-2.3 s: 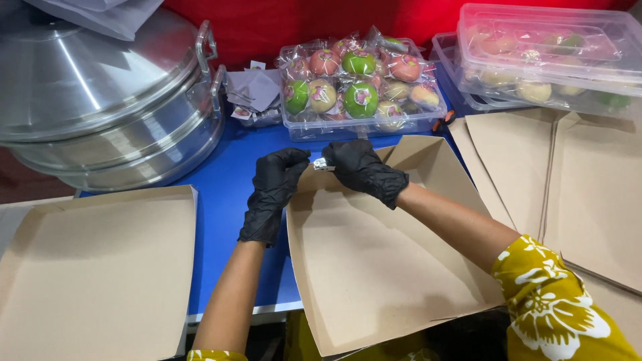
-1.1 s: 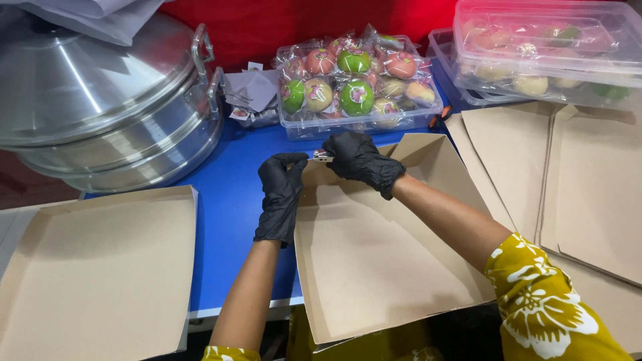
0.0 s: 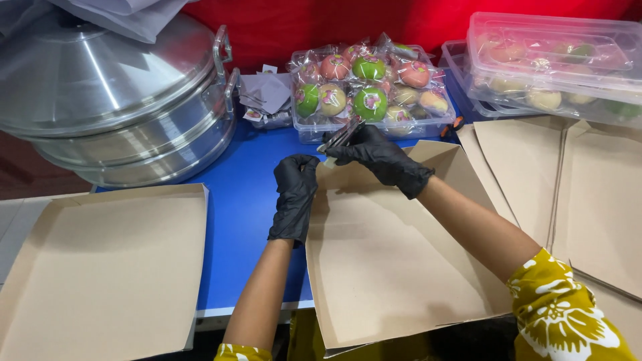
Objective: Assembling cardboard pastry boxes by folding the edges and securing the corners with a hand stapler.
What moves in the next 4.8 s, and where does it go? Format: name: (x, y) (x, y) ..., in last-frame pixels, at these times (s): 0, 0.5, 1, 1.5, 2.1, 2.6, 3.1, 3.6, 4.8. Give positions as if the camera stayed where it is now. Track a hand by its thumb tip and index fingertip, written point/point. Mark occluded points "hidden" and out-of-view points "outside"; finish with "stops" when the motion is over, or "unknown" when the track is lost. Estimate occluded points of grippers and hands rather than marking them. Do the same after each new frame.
left hand: (314, 158)/(314, 159) (316, 158)/(315, 160) (322, 159)/(322, 157) (331, 160)/(330, 156) (334, 166)/(334, 142) (350, 155)/(345, 139) (339, 168)/(337, 137) (345, 166)/(344, 130) (328, 168)/(331, 143)
right hand: (322, 151)/(323, 141) (327, 156)/(334, 145) (335, 157)/(345, 152) (336, 157)/(342, 151) (336, 156)/(342, 149) (336, 158)/(341, 153) (333, 158)/(338, 153) (336, 157)/(341, 150) (329, 155)/(335, 144)

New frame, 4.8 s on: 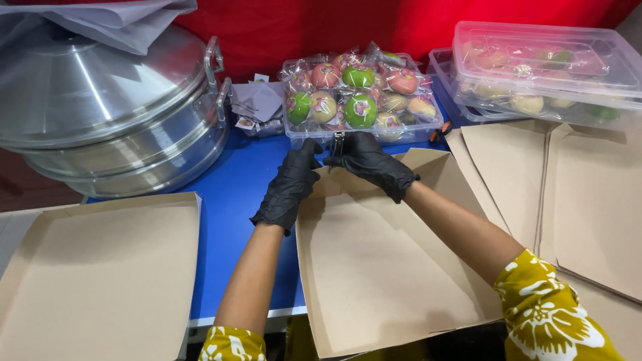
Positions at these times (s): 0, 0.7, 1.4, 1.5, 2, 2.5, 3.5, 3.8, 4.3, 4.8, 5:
deep brown cardboard box: (393, 257) (396, 256) (365, 257) (359, 257) (357, 260) (347, 275) (358, 265) (306, 259) (310, 269) (316, 272) (318, 271)
small metal hand stapler: (338, 145) (389, 114) (395, 132) (383, 145) (388, 147) (373, 163) (393, 182) (388, 207) (380, 161) (358, 171) (363, 158)
left hand: (318, 174)/(320, 150) (328, 170)/(333, 153) (341, 152)/(346, 134) (335, 163)/(345, 139) (358, 157)/(358, 136) (341, 176)/(349, 159) (289, 189)/(290, 173) (302, 160)/(306, 148) (327, 181)/(337, 162) (335, 181)/(336, 177) (336, 179)/(336, 176)
right hand: (319, 161)/(324, 151) (370, 114)/(375, 111) (386, 144)/(393, 142) (381, 149)/(382, 142) (382, 156)/(384, 150) (373, 168)/(372, 159) (398, 186)/(391, 179) (388, 223)/(392, 217) (367, 168)/(369, 155) (360, 175)/(355, 167) (357, 161)/(362, 156)

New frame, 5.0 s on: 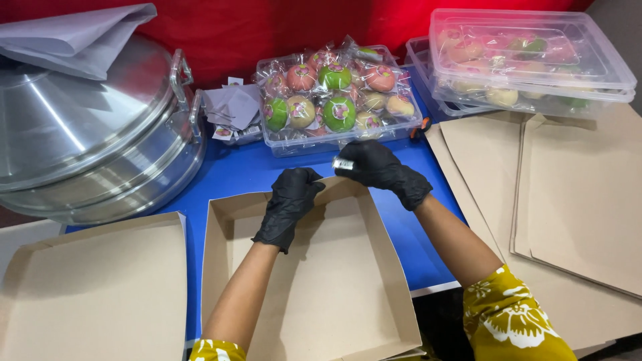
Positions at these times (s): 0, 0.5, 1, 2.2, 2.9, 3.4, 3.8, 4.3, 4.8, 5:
small metal hand stapler: (345, 163) (380, 148) (334, 178) (340, 190) (348, 145) (341, 163) (333, 158) stops
left hand: (321, 183)/(320, 179) (319, 185)/(320, 179) (316, 187)/(318, 179) (320, 184)/(319, 173) (318, 185)/(312, 165) (320, 186)/(314, 169) (321, 187)/(315, 170) (332, 187)/(323, 157) stops
right hand: (340, 167)/(344, 161) (362, 142)/(362, 149) (341, 183)/(341, 177) (341, 197)/(326, 186) (333, 154)/(333, 143) (327, 177)/(324, 156) (318, 178)/(318, 165) stops

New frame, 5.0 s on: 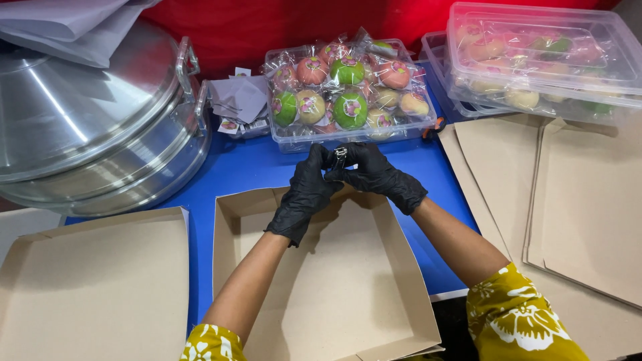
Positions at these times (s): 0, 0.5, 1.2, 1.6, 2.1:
small metal hand stapler: (339, 161) (339, 160) (342, 160) (355, 146) (396, 157)
left hand: (343, 185)/(332, 159) (340, 183)/(331, 160) (326, 182)/(327, 161) (326, 181)/(328, 161) (332, 182)/(338, 162)
right hand: (326, 173)/(330, 166) (325, 172)/(332, 167) (322, 173)/(322, 156) (339, 152)/(345, 144) (384, 145)/(381, 153)

